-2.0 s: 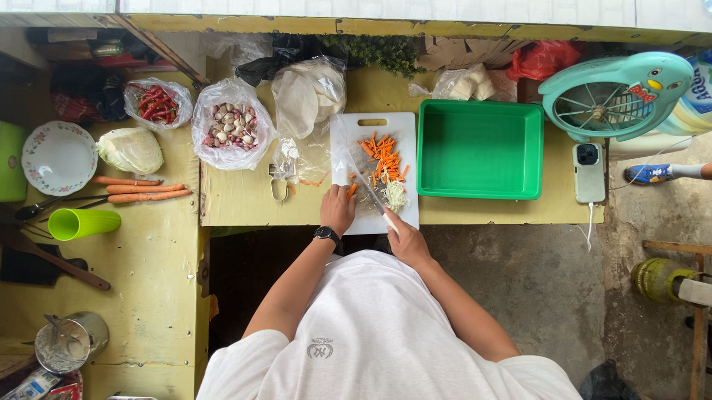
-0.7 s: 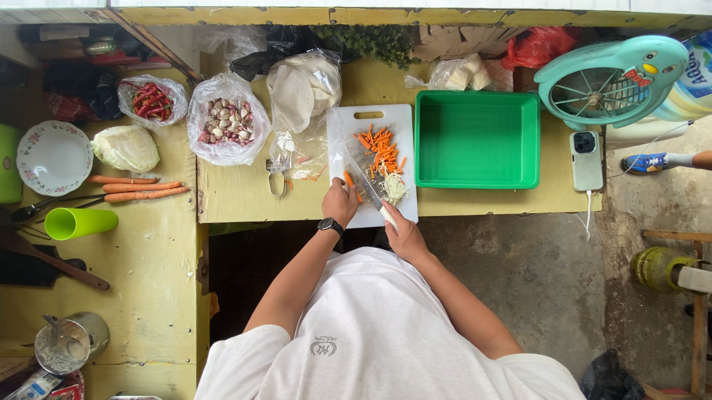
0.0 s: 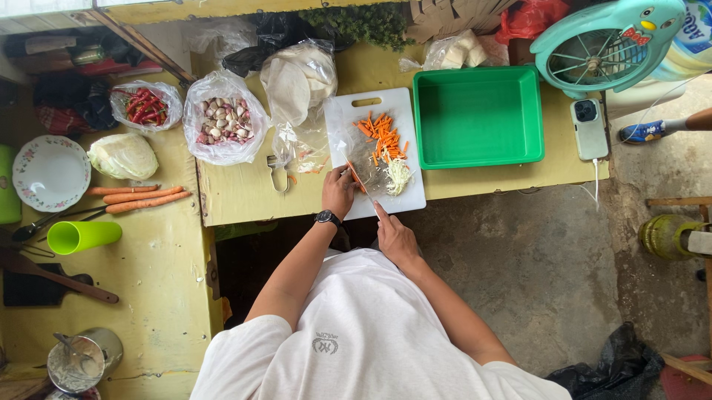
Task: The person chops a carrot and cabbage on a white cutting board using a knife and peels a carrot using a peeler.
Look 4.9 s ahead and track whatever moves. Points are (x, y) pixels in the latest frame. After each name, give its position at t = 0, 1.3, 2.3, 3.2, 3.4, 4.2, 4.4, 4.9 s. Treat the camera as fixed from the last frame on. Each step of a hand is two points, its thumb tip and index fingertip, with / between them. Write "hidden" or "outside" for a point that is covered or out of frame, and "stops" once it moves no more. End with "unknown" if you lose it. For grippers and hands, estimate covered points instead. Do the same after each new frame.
right hand: (379, 225)/(376, 201) (382, 226)/(377, 201) (378, 221)/(376, 197) (377, 221)/(373, 195) (377, 221)/(373, 194) (376, 213)/(375, 190) stops

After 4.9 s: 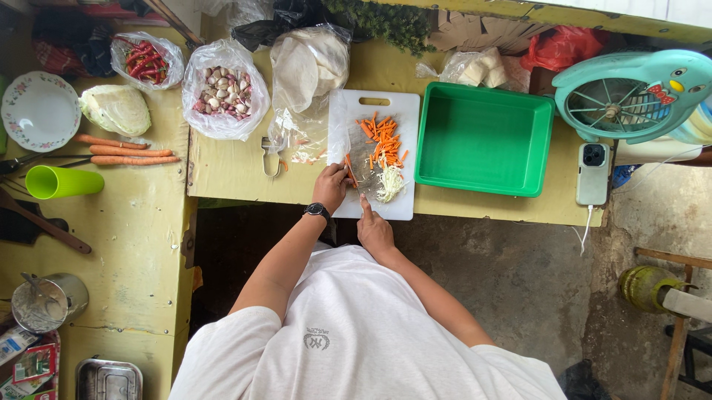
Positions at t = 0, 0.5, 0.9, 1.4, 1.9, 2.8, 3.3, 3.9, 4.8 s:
white-handled kitchen knife: (356, 180) (354, 179) (363, 188) (380, 185) (379, 184) (375, 188) (376, 186) (371, 187) (366, 191)
left hand: (349, 180)/(348, 171) (347, 179)/(348, 170) (348, 179)/(345, 166) (351, 179)/(352, 164) (350, 184)/(348, 178) (353, 182)/(346, 180) (354, 181)/(344, 181) (354, 194)/(351, 166) (356, 193)/(351, 165)
right hand: (361, 217)/(364, 193) (359, 209)/(361, 186) (373, 224)/(374, 203) (382, 222)/(387, 201) (385, 222)/(389, 202) (381, 226)/(385, 205) (382, 225)/(387, 204) (379, 225)/(383, 203) (372, 224)/(377, 202)

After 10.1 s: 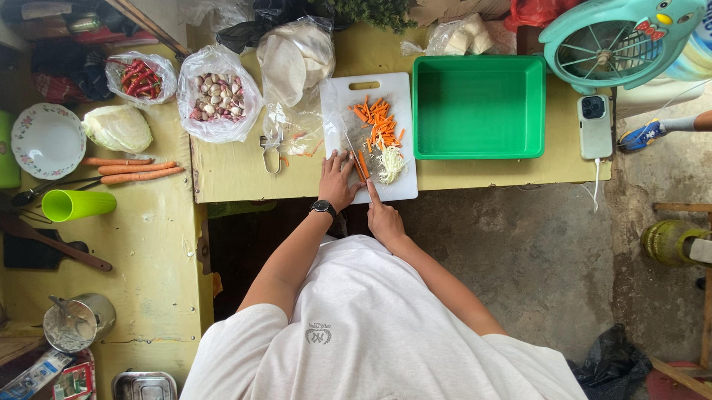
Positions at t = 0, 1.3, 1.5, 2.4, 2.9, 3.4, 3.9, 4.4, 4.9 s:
white-handled kitchen knife: (362, 173) (371, 187) (377, 191) (384, 186) (383, 181) (377, 175) (372, 172) stops
peeled carrot piece: (358, 167) (355, 164) (353, 163) (347, 150) (350, 152) (362, 162) (362, 159) stops
left hand: (363, 184)/(352, 156) (359, 178)/(348, 154) (359, 179)/(346, 154) (355, 169)/(349, 157) (368, 171)/(357, 158) (368, 175)/(362, 158) (367, 172)/(363, 165) stops
right hand: (370, 208)/(372, 179) (388, 226)/(386, 197) (396, 230)/(395, 201) (393, 219)/(396, 190) (395, 216)/(396, 188) (386, 211)/(389, 183) (384, 208)/(384, 181) stops

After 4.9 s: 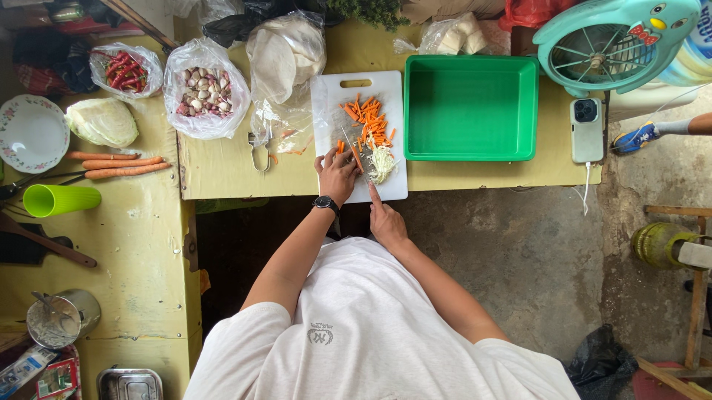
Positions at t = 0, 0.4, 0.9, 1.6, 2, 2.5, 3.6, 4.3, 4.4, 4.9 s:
white-handled kitchen knife: (363, 170) (362, 168) (359, 168) (361, 172) (370, 171) (384, 168) (364, 168) (360, 173) stops
peeled carrot piece: (356, 159) (357, 157) (354, 158) (351, 157) (357, 159) (356, 157) (334, 157) (339, 159) stops
left hand: (357, 170)/(356, 163) (356, 170)/(356, 162) (355, 172)/(354, 163) (352, 169)/(350, 161) (351, 168)/(353, 161) (349, 165)/(351, 159) (341, 170)/(329, 165) (332, 161)/(331, 156) (335, 154)/(333, 150) (343, 166)/(334, 147)
right hand: (371, 209)/(372, 181) (369, 208)/(373, 180) (367, 211)/(371, 181) (373, 213)/(376, 183) (381, 209)/(385, 181) (389, 207)/(395, 184) (373, 206)/(377, 184) (373, 206)/(374, 183) stops

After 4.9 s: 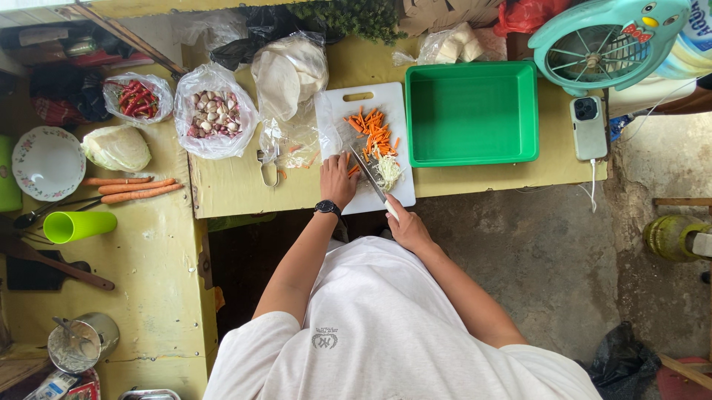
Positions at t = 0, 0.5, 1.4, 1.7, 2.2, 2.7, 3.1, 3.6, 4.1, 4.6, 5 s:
left hand: (357, 173)/(347, 155) (356, 179)/(353, 168) (356, 177)/(357, 173) (353, 178)/(356, 172) (351, 175)/(354, 171) (352, 173)/(352, 172) (351, 176)/(353, 174) (352, 176)/(353, 174) (352, 177)/(353, 174) (352, 181)/(348, 169) (350, 178)/(350, 177)
right hand: (388, 215)/(388, 192) (385, 215)/(385, 191) (381, 217)/(381, 191) (379, 218)/(377, 193) (378, 214)/(377, 192) (375, 214)/(375, 192) (372, 211)/(372, 189) (373, 215)/(373, 192) (371, 210)/(370, 188) (377, 213)/(379, 191) (373, 215)/(372, 193)

